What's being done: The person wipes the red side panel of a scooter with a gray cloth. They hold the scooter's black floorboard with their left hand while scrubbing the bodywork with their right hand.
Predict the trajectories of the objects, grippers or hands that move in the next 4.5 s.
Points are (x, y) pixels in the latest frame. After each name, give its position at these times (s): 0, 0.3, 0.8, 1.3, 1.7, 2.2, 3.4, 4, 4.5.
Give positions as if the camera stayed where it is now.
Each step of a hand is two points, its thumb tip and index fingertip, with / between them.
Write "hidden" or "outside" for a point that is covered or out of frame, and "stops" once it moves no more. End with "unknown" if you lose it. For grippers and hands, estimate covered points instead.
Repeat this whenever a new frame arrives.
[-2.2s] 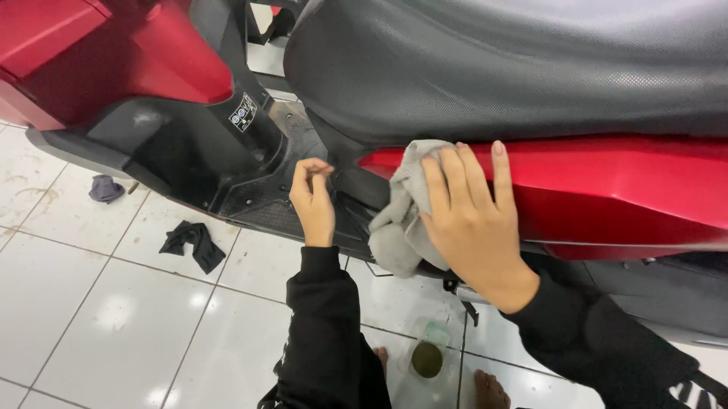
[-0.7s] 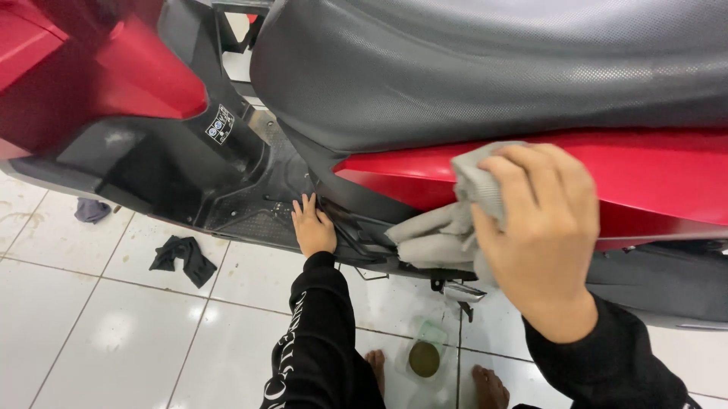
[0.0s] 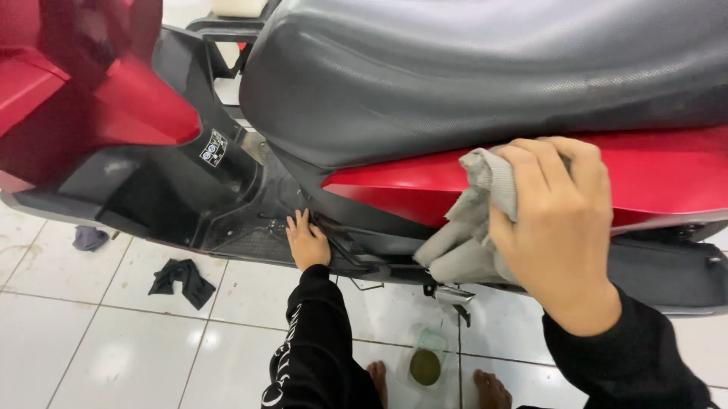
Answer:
gray cleaning cloth: (475, 218) (494, 218) (505, 226) (533, 235) (612, 220) (658, 228) (646, 230) (641, 235) (652, 225)
right hand: (489, 191)/(491, 156) (518, 188)/(520, 155) (518, 196)/(531, 166) (547, 205)/(555, 170) (654, 168)/(655, 156) (705, 198)/(715, 163) (671, 195)/(698, 153) (704, 194)/(687, 168) (707, 185)/(710, 183)

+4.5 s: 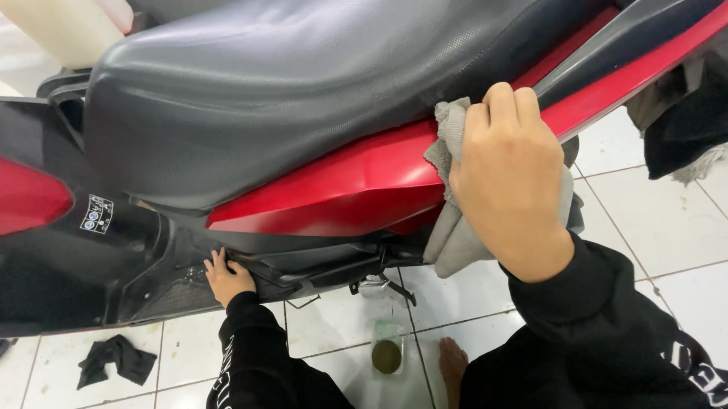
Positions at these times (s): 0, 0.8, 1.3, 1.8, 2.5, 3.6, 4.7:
gray cleaning cloth: (461, 187) (450, 213) (427, 235) (417, 244) (389, 263) (394, 261) (419, 254)
right hand: (486, 145)/(483, 144) (475, 191)/(481, 170) (438, 209)/(433, 197) (445, 226)/(425, 212) (397, 248)/(389, 237) (404, 249)/(413, 237) (436, 237)/(432, 224)

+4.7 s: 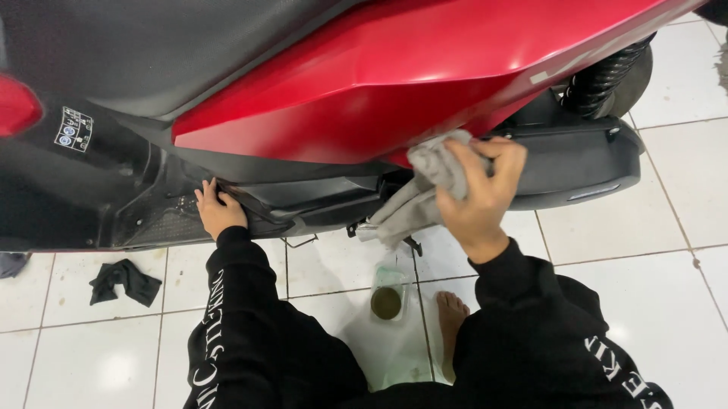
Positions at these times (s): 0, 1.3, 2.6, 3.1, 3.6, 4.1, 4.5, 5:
gray cleaning cloth: (428, 184) (444, 179) (494, 144) (507, 135) (544, 151) (514, 132) (514, 121) (543, 100)
right hand: (451, 164)/(448, 146) (474, 159)/(470, 134) (497, 124)/(554, 82) (488, 117)/(554, 87) (553, 164)/(570, 133) (509, 128)/(510, 113) (444, 139)/(499, 92) (507, 98)/(571, 45)

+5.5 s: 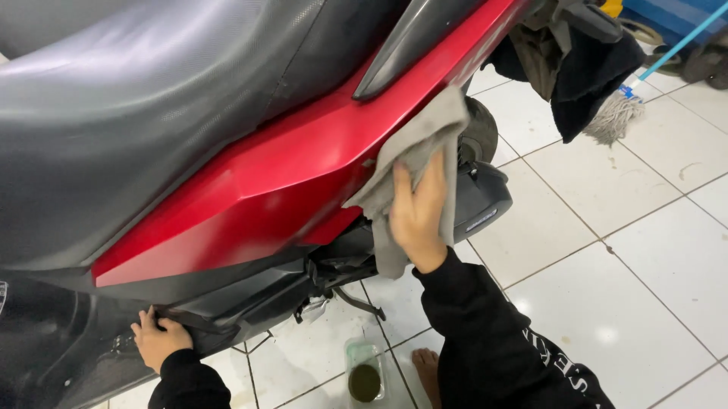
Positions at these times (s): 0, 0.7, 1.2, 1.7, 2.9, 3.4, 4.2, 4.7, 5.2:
gray cleaning cloth: (409, 168) (423, 168) (453, 127) (478, 107) (518, 21) (528, 13) (487, 84) (412, 151) (360, 197)
right hand: (405, 158)/(414, 122) (413, 161)/(422, 122) (441, 103)/(482, 53) (461, 88)/(522, 33) outside outside (492, 35)/(504, 15) (407, 138)/(428, 106) (359, 167)/(359, 127)

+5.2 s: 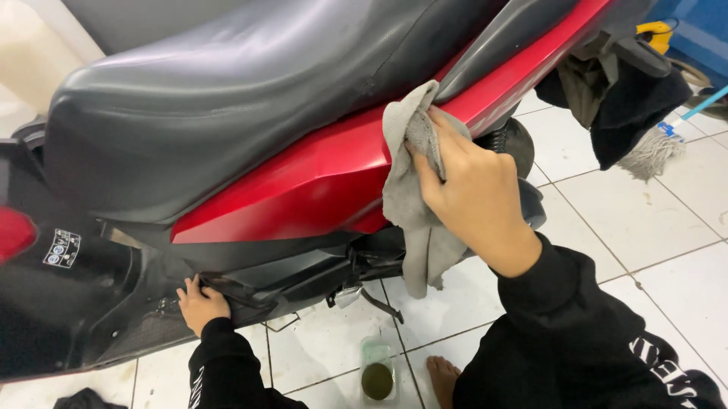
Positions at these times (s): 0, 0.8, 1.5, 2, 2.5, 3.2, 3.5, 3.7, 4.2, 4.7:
gray cleaning cloth: (419, 180) (402, 183) (396, 170) (389, 187) (393, 198) (382, 210) (356, 216) (357, 212) (367, 199) (404, 189)
right hand: (422, 152)/(427, 117) (380, 162)/(411, 117) (373, 148)/(408, 99) (365, 157)/(406, 111) (369, 170)/(387, 129) (370, 189)/(365, 149) (336, 183)/(330, 152) (340, 180)/(339, 148) (367, 183)/(352, 145) (404, 148)/(403, 105)

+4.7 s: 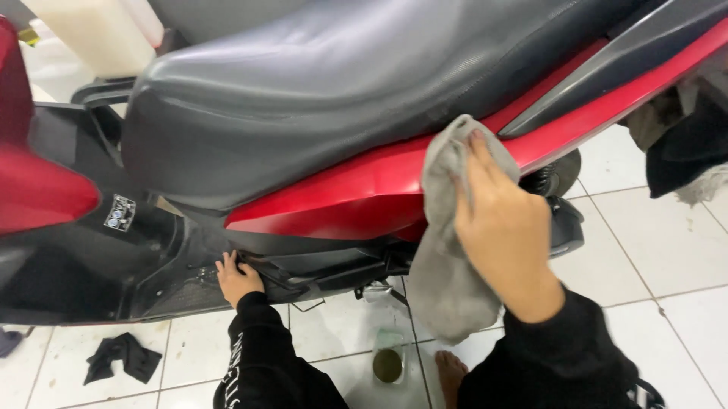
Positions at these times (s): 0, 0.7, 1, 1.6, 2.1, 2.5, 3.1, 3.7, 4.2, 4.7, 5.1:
gray cleaning cloth: (457, 222) (446, 205) (428, 218) (370, 235) (327, 245) (299, 254) (268, 265) (248, 268) (267, 270) (268, 267) (276, 265)
right hand: (462, 182)/(467, 140) (429, 178)/(450, 139) (435, 177)/(446, 135) (361, 202)/(361, 169) (323, 223)/(315, 191) (307, 240)/(274, 210) (276, 248)/(235, 221) (262, 251)/(217, 236) (283, 247)/(253, 239) (271, 256)/(260, 242) (276, 270)/(283, 239)

